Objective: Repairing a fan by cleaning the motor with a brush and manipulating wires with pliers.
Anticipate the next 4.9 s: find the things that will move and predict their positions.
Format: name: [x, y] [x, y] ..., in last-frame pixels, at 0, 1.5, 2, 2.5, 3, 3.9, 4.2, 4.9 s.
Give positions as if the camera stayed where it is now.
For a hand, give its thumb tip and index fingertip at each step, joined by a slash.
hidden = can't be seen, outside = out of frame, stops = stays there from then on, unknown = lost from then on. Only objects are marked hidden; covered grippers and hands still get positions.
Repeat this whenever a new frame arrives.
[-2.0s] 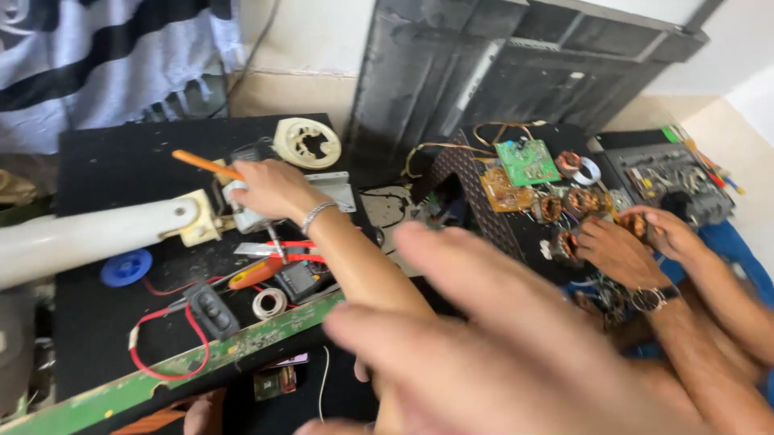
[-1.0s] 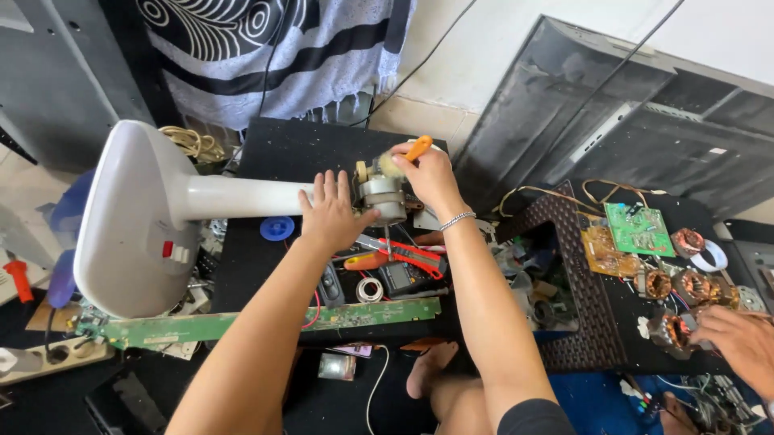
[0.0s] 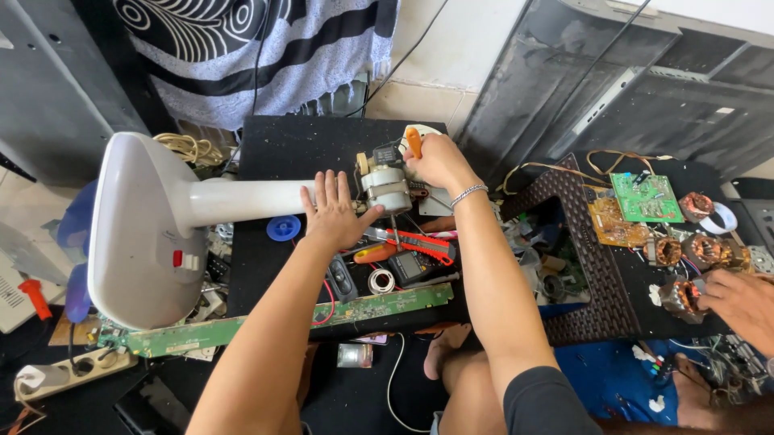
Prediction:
right hand: [408, 162]/[405, 160] [402, 162]/[400, 151] [403, 161]/[399, 151] [399, 156]/[395, 148] [404, 162]/[400, 153] [402, 160]/[401, 154] [407, 155]/[406, 151] [409, 154]/[411, 154]

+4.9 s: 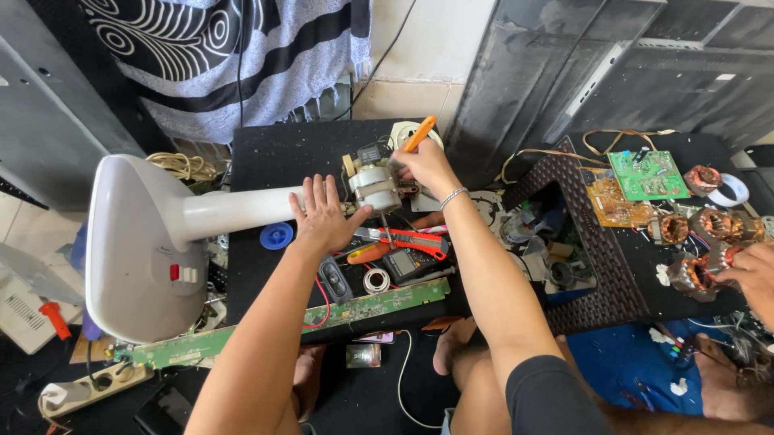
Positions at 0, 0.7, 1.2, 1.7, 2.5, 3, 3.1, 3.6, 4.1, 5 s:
orange-handled paintbrush: [415, 141] [408, 142] [388, 139] [391, 143] [397, 148] [350, 151] [353, 147] [314, 171] [326, 158] [313, 172]
white fan stand with exposed motor: [236, 210] [236, 211] [236, 210] [236, 210] [236, 210] [231, 212] [229, 212] [219, 212] [214, 215] [222, 214]
left hand: [372, 208]/[328, 181] [373, 206]/[328, 180] [373, 206]/[330, 180] [374, 206]/[331, 180] [374, 207]/[331, 180] [349, 226]/[311, 182] [329, 229]/[293, 182] [293, 228]/[257, 191] [291, 215]/[250, 193] [295, 215]/[254, 194]
right hand: [396, 152]/[398, 152] [396, 158]/[405, 160] [381, 156]/[383, 154] [389, 163]/[395, 163] [389, 166]/[395, 167] [336, 171]/[348, 174] [340, 164]/[353, 167] [309, 187]/[319, 181] [312, 167]/[312, 163] [298, 194]/[315, 200]

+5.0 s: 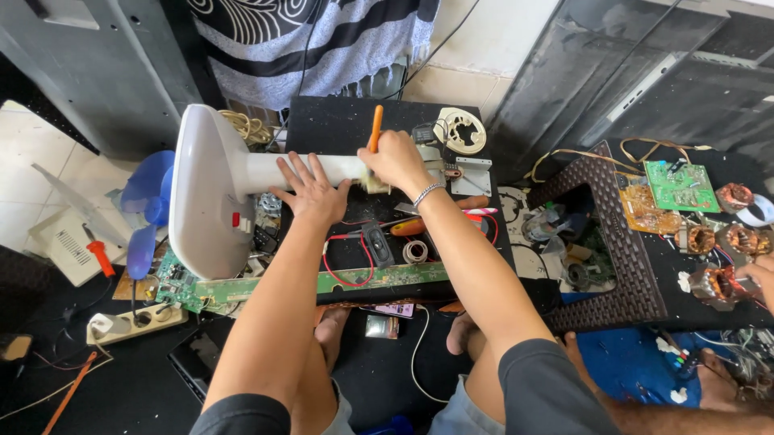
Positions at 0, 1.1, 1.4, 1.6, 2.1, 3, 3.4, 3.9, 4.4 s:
orange-handled paintbrush: [374, 140] [411, 195] [401, 194] [400, 195] [398, 190] [451, 173] [497, 178] [516, 172] [508, 160]
white fan stand with exposed motor: [281, 172] [287, 171] [284, 169] [287, 168] [284, 170] [286, 169] [289, 169] stops
left hand: [347, 180]/[310, 157] [351, 197]/[311, 155] [350, 198]/[310, 154] [350, 198]/[310, 154] [351, 199]/[311, 155] [350, 198]/[309, 154] [350, 197]/[306, 155] [399, 190]/[382, 183] [439, 213]/[419, 218]
right hand: [358, 159]/[371, 167] [393, 198]/[392, 187] [387, 199]/[387, 189] [381, 198]/[381, 188] [387, 194]/[389, 187] [430, 172]/[431, 163] [458, 182]/[460, 178] [489, 162]/[496, 166] [480, 186]/[499, 167]

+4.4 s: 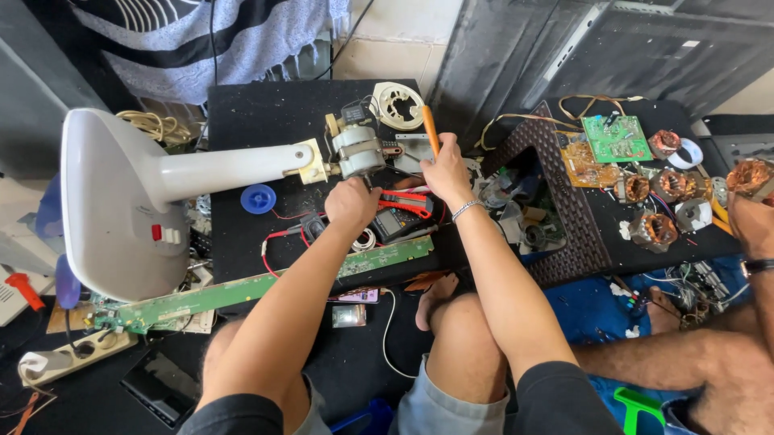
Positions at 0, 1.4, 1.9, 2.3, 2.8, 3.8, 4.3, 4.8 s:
orange-handled paintbrush: [432, 133] [360, 173] stops
white fan stand with exposed motor: [218, 170] [207, 169] [200, 160] [200, 161] [200, 161] [199, 132] [216, 134] [211, 132]
screwdriver with stars-and-stripes handle: [410, 182] hidden hidden [363, 150] [361, 147] [363, 144] [374, 148] [381, 156]
left hand: [382, 195]/[363, 202] [257, 172]/[266, 146] [252, 160]/[255, 128] [252, 158]/[255, 131] [255, 161]/[251, 130] [266, 137]/[250, 104] [362, 154]/[362, 157] [368, 144]/[378, 155]
right hand: [419, 163]/[436, 140] [368, 192]/[377, 186] [360, 147]/[366, 142] [363, 149]/[369, 158] [363, 147]/[368, 156] [359, 158]/[365, 151] [381, 153]/[376, 152] [385, 163]/[387, 148]

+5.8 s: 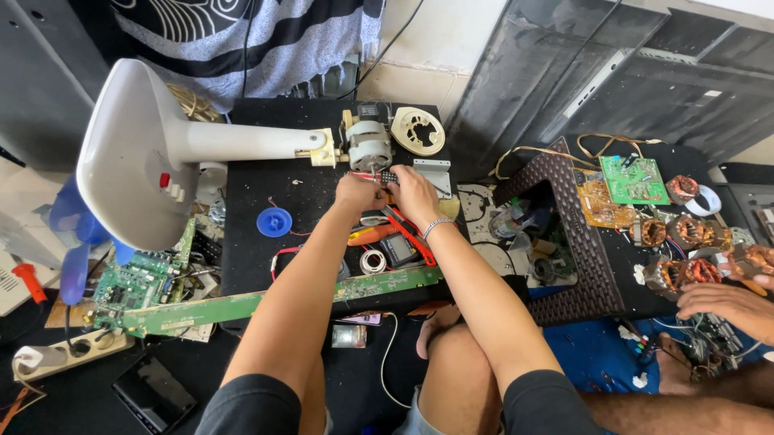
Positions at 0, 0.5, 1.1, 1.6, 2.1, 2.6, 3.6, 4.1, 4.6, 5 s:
red utility knife: [409, 233] [409, 233] [379, 225] [378, 213] [378, 212] [364, 209] [404, 186] [459, 155] [436, 148] [408, 178]
left hand: [377, 184]/[375, 186] [377, 192]/[376, 192] [363, 185]/[356, 188] [358, 202]/[355, 193] [347, 206]/[348, 197] [312, 189]/[310, 177] [343, 175]/[336, 168] [360, 165]/[349, 139] [371, 151]/[352, 122] [371, 150]/[352, 121]
right hand: [390, 185]/[390, 170] [400, 208]/[403, 204] [387, 234]/[381, 217] [441, 191]/[432, 179] [412, 220]/[402, 220] [383, 215]/[382, 211] [422, 210]/[425, 182] [450, 171]/[455, 165] [427, 153]/[426, 136] [402, 172]/[394, 165]

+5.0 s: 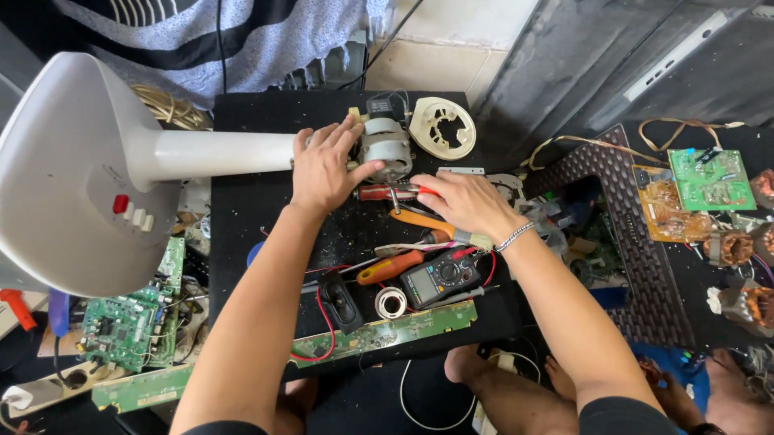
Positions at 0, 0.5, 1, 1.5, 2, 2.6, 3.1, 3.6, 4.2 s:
red utility knife: [429, 190] [433, 188] [460, 178] [466, 166] [470, 158] [471, 165] [464, 175] [463, 176] [464, 182]

